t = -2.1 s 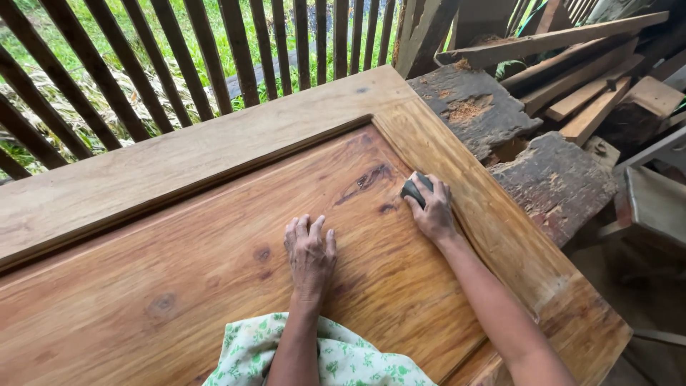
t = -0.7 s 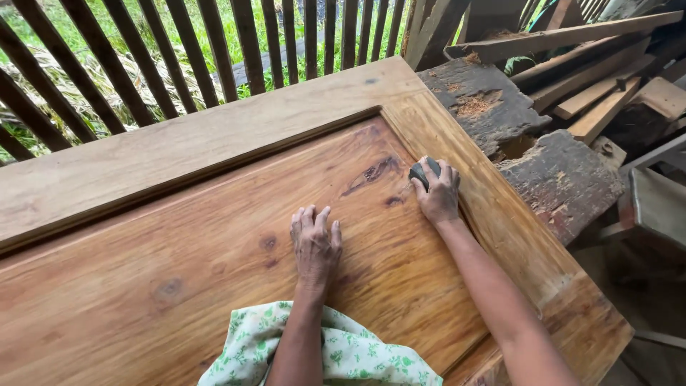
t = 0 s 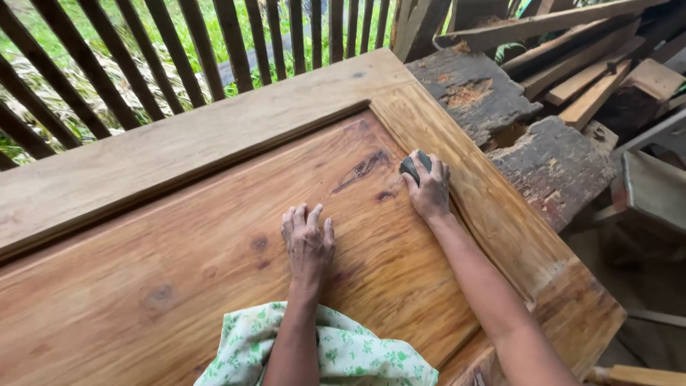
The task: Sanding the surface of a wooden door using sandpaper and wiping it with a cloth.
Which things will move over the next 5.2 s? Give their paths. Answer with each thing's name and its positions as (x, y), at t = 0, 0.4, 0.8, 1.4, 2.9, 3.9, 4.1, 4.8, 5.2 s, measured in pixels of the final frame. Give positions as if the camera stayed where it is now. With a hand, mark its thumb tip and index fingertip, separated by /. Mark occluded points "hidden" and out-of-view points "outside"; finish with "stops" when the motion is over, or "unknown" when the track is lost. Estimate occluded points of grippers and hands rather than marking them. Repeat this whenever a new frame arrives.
dark sandpaper block: (415, 166) (413, 171) (413, 175) (409, 176) (408, 171) (407, 174) (407, 179) (414, 173) (416, 175)
right hand: (400, 175)/(412, 153) (399, 181)/(410, 158) (399, 182)/(408, 159) (395, 186)/(404, 163) (396, 181)/(403, 159) (394, 185)/(403, 163) (397, 187)/(404, 166) (400, 187)/(408, 165) (403, 184)/(413, 163)

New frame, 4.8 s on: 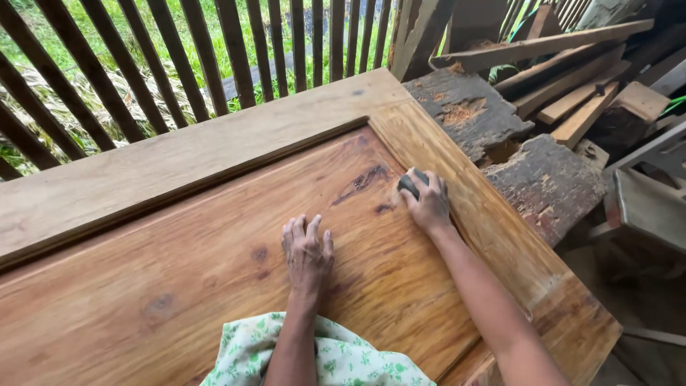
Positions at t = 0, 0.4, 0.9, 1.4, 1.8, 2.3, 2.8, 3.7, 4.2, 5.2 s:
dark sandpaper block: (413, 183) (415, 186) (414, 192) (408, 191) (406, 185) (403, 183) (402, 199) (400, 192) (393, 199) (424, 172)
right hand: (400, 198)/(407, 176) (403, 195)/(412, 174) (401, 201)/(410, 180) (396, 200)/(403, 178) (393, 196)/(400, 173) (391, 193)/(400, 170) (392, 211)/(395, 187) (386, 202)/(392, 182) (383, 211)/(387, 189) (410, 173)/(415, 162)

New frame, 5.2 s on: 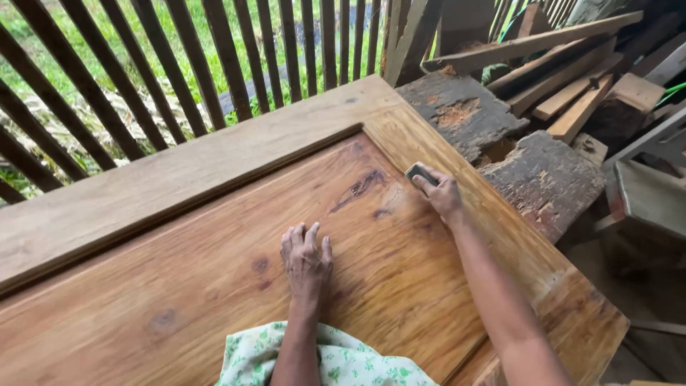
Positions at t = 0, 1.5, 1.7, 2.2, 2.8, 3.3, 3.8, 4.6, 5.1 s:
dark sandpaper block: (421, 176) (403, 200) (406, 187) (405, 189) (392, 210) (400, 192) (390, 201) (397, 197) (386, 202)
right hand: (407, 177)/(412, 166) (390, 211)/(398, 191) (395, 195)/(405, 179) (396, 199)/(402, 178) (382, 222)/(387, 200) (391, 198)/(399, 178) (378, 211)/(383, 189) (384, 200)/(389, 189) (374, 212)/(377, 194)

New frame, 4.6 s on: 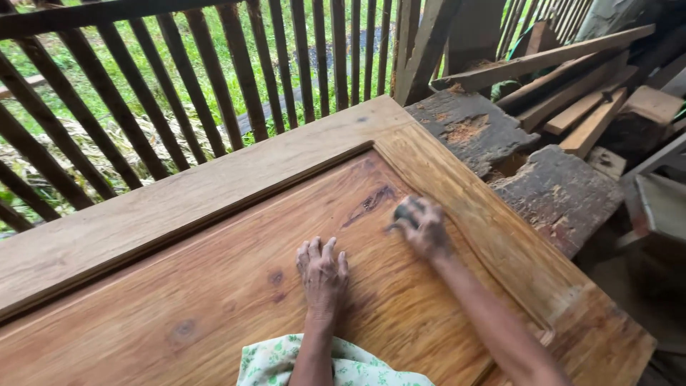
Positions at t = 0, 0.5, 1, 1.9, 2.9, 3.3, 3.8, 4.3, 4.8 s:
dark sandpaper block: (407, 212) (397, 217) (403, 211) (438, 190) (414, 217) (404, 231) (422, 200) (399, 221) (413, 203)
right hand: (395, 216)/(400, 205) (386, 227)/(388, 209) (390, 220)/(398, 200) (425, 189)/(429, 180) (398, 227)/(402, 214) (396, 241)/(397, 219) (413, 209)/(420, 188) (392, 231)/(390, 209) (403, 210)/(409, 191)

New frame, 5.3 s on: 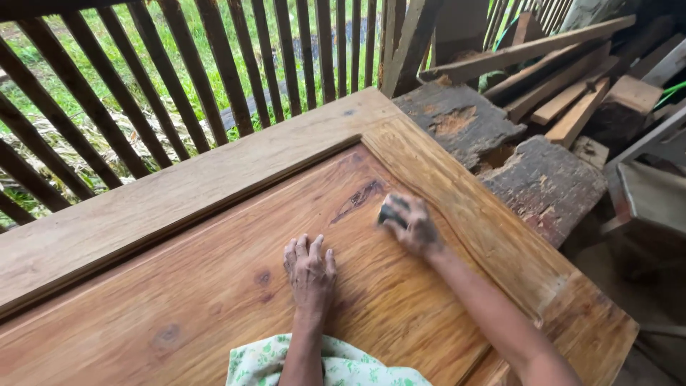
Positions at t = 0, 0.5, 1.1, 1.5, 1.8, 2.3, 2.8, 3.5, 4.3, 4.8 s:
dark sandpaper block: (393, 212) (424, 196) (400, 204) (404, 217) (401, 202) (403, 207) (398, 206) (400, 199) (402, 199) (407, 210)
right hand: (387, 220)/(385, 200) (415, 203)/(423, 185) (391, 214)/(395, 191) (394, 224)/(397, 202) (391, 212)/(397, 190) (390, 220)/(397, 194) (388, 218)/(394, 193) (389, 209)/(396, 187) (392, 210)/(399, 188) (396, 220)/(402, 196)

